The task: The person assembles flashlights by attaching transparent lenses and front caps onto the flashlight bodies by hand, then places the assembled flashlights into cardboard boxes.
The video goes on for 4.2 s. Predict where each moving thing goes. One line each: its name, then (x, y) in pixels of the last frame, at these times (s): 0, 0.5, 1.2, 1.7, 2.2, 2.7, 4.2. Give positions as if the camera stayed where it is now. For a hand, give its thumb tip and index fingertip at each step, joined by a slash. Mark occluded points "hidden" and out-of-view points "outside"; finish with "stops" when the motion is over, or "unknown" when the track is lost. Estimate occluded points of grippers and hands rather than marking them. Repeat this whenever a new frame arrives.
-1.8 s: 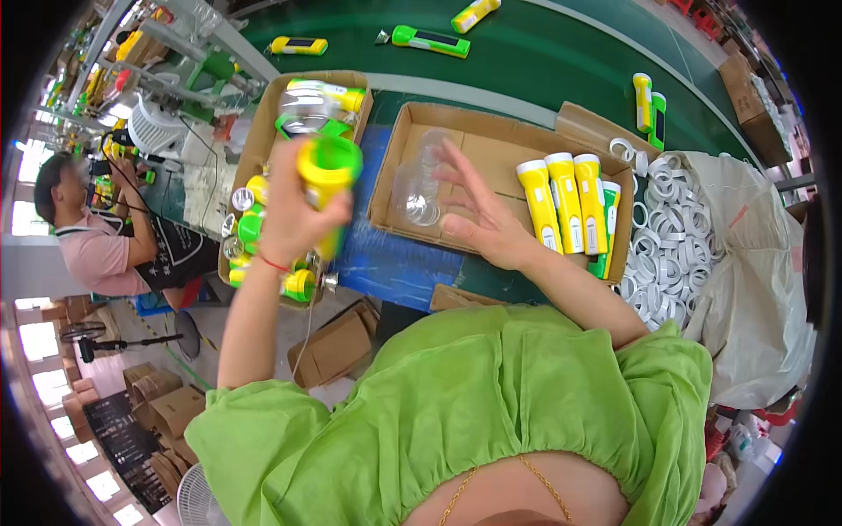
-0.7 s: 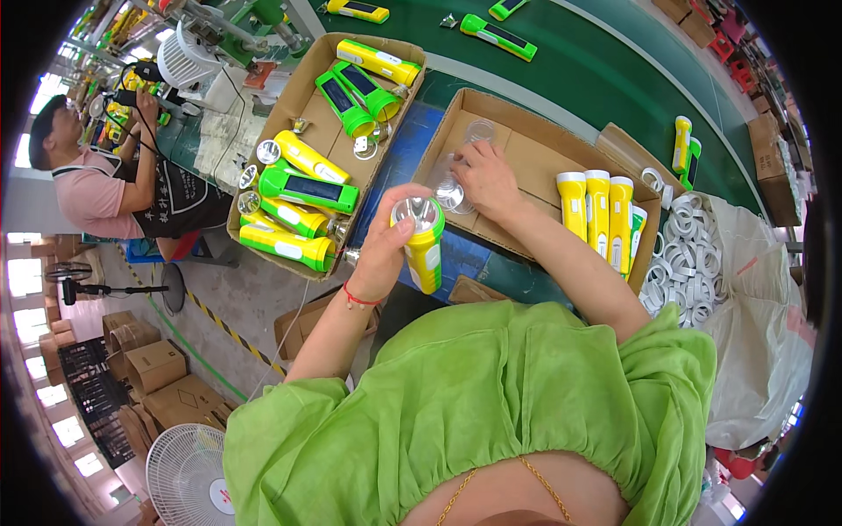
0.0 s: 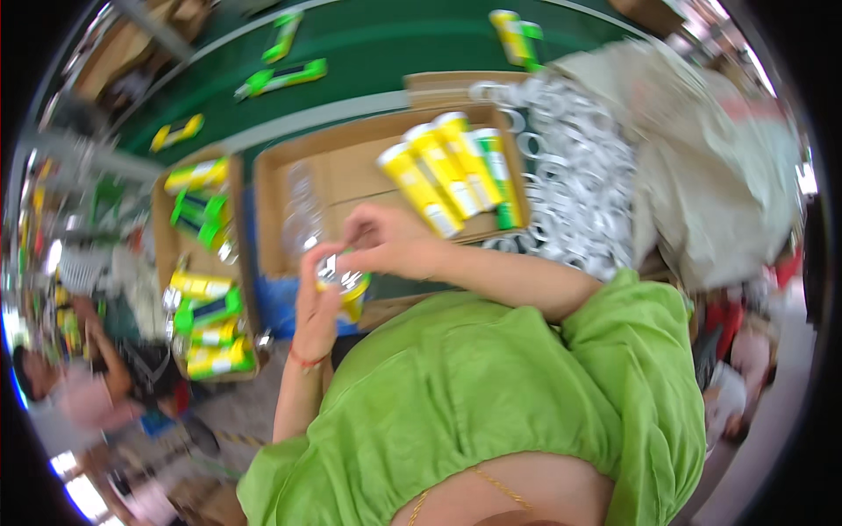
yellow and green flashlight: (346, 289) (376, 274) (353, 284) (344, 257) (354, 249) (351, 227) (393, 174)
clear round lens: (338, 258) (378, 240) hidden hidden hidden hidden hidden
white ring cap: hidden (507, 146) (320, 243) (326, 197) (335, 183) (348, 172) (368, 116)
left hand: (342, 283)/(335, 244) (363, 239)/(383, 214) (307, 233)/(329, 211) (318, 200)/(339, 183) (403, 248)/(393, 224) (412, 228)/(396, 204) (387, 171)/(384, 148)
right hand: (342, 267)/(348, 240) (526, 147)/(530, 146) (382, 288)/(386, 266) (377, 269)/(373, 212) (432, 228)/(409, 193) (434, 192)/(413, 167) (420, 216)/(403, 197)

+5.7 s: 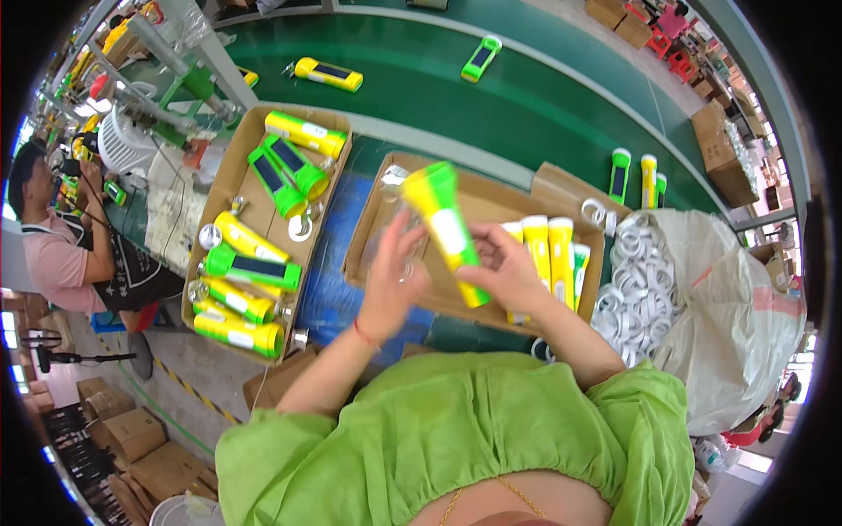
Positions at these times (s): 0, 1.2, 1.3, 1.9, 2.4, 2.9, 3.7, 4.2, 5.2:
yellow and green flashlight: (447, 234) (344, 330) (349, 304) (416, 334) (448, 332) (423, 328) (447, 303) (483, 281) (484, 346)
clear round lens: hidden (396, 238) (401, 247) (412, 300) (463, 299) hidden hidden hidden hidden
white ring cap: hidden hidden hidden hidden (578, 216) (425, 294) (432, 227) (497, 227) (504, 284)
left hand: (430, 268)/(416, 220) (343, 304)/(340, 282) (374, 310)/(349, 281) (428, 304)/(424, 281) (471, 306)/(472, 286) (438, 284)/(454, 276) (465, 323)/(466, 293) (509, 316)/(493, 278) (510, 372)/(532, 370)
right hand: (459, 273)/(462, 231) (393, 254)/(393, 239) (413, 247)/(413, 243) (520, 279)/(518, 274) (603, 244)/(606, 244) (469, 344)/(484, 327) (508, 304)/(518, 256) (549, 275)/(536, 245) (576, 328)/(553, 298)

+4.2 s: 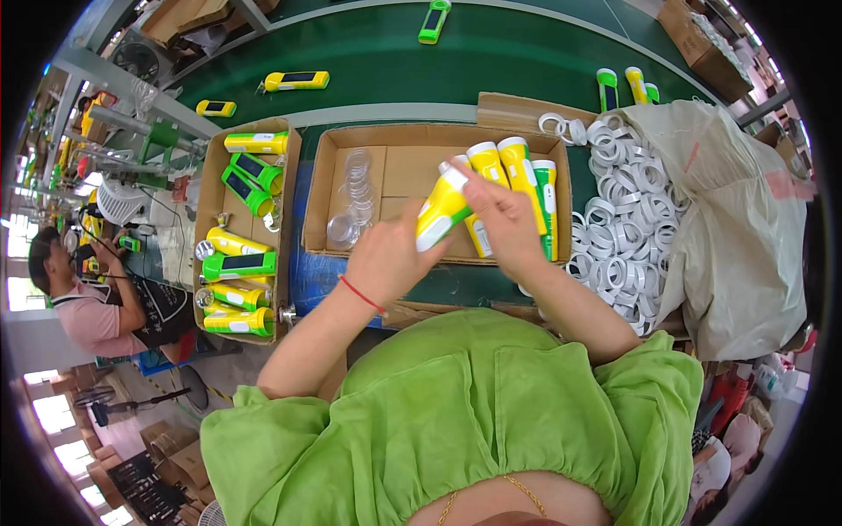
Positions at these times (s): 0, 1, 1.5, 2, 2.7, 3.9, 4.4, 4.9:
yellow and green flashlight: (434, 221) (435, 284) (433, 211) (432, 218) (435, 199) (518, 67) stops
yellow and green flashlight: (296, 80) (296, 80) (296, 80) (296, 80) (296, 80) (284, 113) (305, 294) (324, 296)
white ring cap: (455, 170) (467, 222) (450, 165) (457, 168) (437, 134) (521, 43) stops
left hand: (454, 247)/(428, 212) (397, 288)/(458, 293) (450, 232)/(419, 195) (451, 236)/(434, 208) (430, 179)/(439, 188) (327, 191)/(306, 170) (357, 251)/(376, 260) (336, 263)/(349, 239)
right hand: (470, 190)/(454, 165) (475, 230)/(434, 203) (455, 174)/(439, 159) (476, 166)/(442, 145) (447, 155)/(445, 144) (325, 117)/(327, 121) (339, 225)/(319, 191) (356, 280)/(329, 239)

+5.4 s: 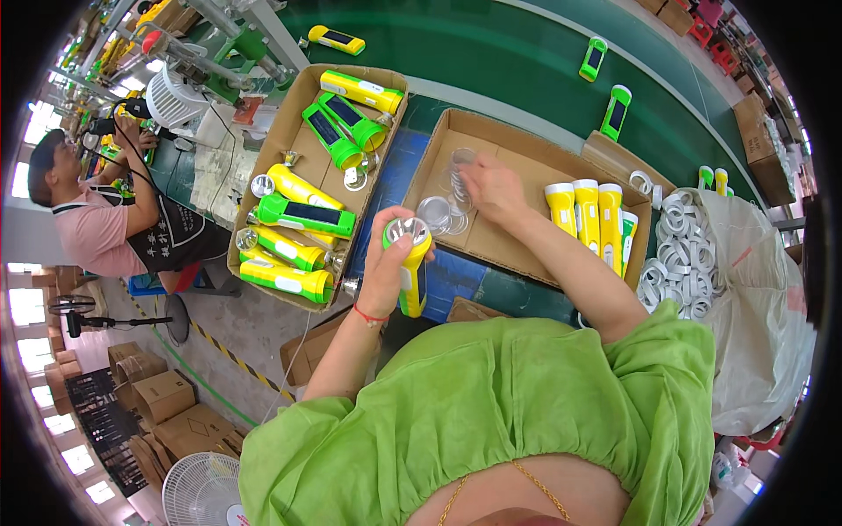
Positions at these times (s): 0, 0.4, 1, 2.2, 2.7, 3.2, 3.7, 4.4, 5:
yellow and green flashlight: (410, 266) (460, 242) (541, 297) (514, 289) (548, 263) (543, 231) (544, 239) (531, 254) (523, 227)
clear round lens: (462, 160) (504, 188) (512, 262) (519, 255) hidden hidden hidden hidden hidden
white ring cap: hidden hidden hidden (603, 294) (635, 254) (646, 234) (646, 232) (677, 239) (626, 191)
left hand: (410, 237)/(411, 215) (479, 251)/(458, 209) (524, 282)/(519, 241) (516, 235)/(529, 235) (516, 292)/(529, 247) (535, 259)/(541, 210) (550, 269)/(542, 225) (545, 250)/(570, 263) (543, 241)/(548, 231)
right hand: (466, 180)/(467, 173) (518, 183)/(516, 189) (554, 261)/(552, 270) (527, 304)/(546, 274) (584, 258)/(589, 219) (585, 225)/(570, 202) (588, 214)/(572, 192) (620, 202)/(568, 173) (581, 209)/(583, 155)

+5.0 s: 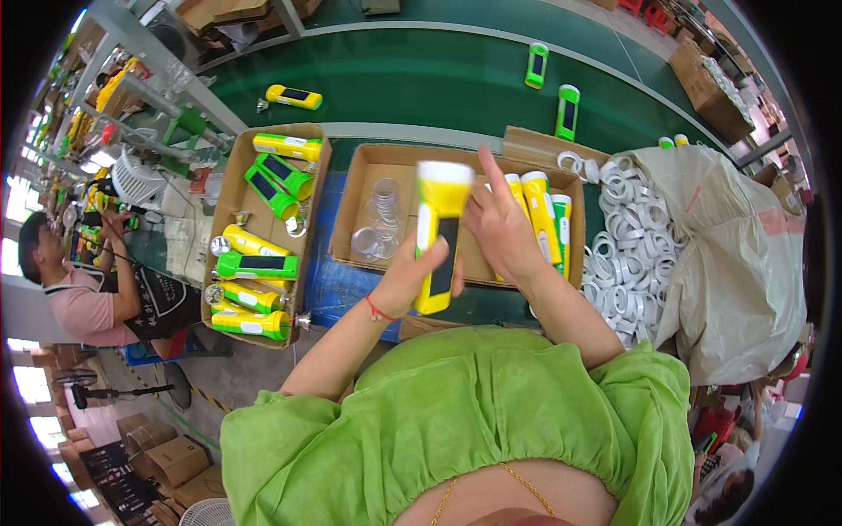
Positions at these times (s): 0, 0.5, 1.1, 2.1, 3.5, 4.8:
yellow and green flashlight: (439, 237) (435, 241) (432, 230) (417, 253) (389, 78) (389, 78)
yellow and green flashlight: (295, 96) (295, 96) (295, 96) (295, 96) (295, 96) (347, 183)
white ring cap: (445, 174) (383, 200) (404, 190) (352, 188) (253, 123) hidden
left hand: (444, 244)/(460, 234) (377, 197)/(416, 167) (404, 187)/(413, 180) (364, 207)/(396, 179) (285, 347)/(442, 303) (277, 140)/(316, 135)
right hand: (475, 205)/(479, 155) (448, 312)/(440, 268) (460, 271)/(460, 229) (433, 315)/(405, 290) (417, 129)/(425, 118) (390, 219)/(384, 201)

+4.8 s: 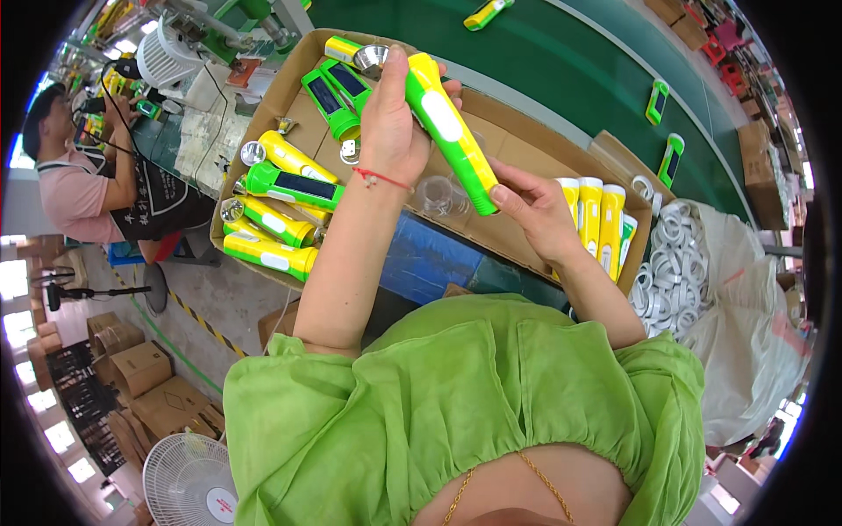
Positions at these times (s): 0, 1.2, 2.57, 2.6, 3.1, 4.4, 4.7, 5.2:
yellow and green flashlight: (450, 131) (473, 194) (417, 239) (416, 238) (448, 225) (478, 253) (492, 252) (508, 268)
clear round lens: hidden hidden (512, 218) (506, 215) (564, 283) (571, 292) (590, 301) (591, 343)
white ring cap: hidden hidden hidden hidden hidden (656, 214) (562, 253) (526, 275)
left hand: (389, 51)/(432, 62) (457, 120)/(494, 148) (403, 169)/(445, 172) (394, 161)/(439, 164) (491, 262)/(484, 196) (518, 272)/(505, 238) (529, 281)/(525, 238) (538, 315)/(535, 236)
right hand: (492, 191)/(483, 166) (537, 257)/(507, 244) (495, 203)/(500, 171) (494, 207)/(498, 177) (524, 226)/(510, 188) (652, 213)/(654, 219) (557, 265)/(572, 247) (528, 295)/(535, 279)

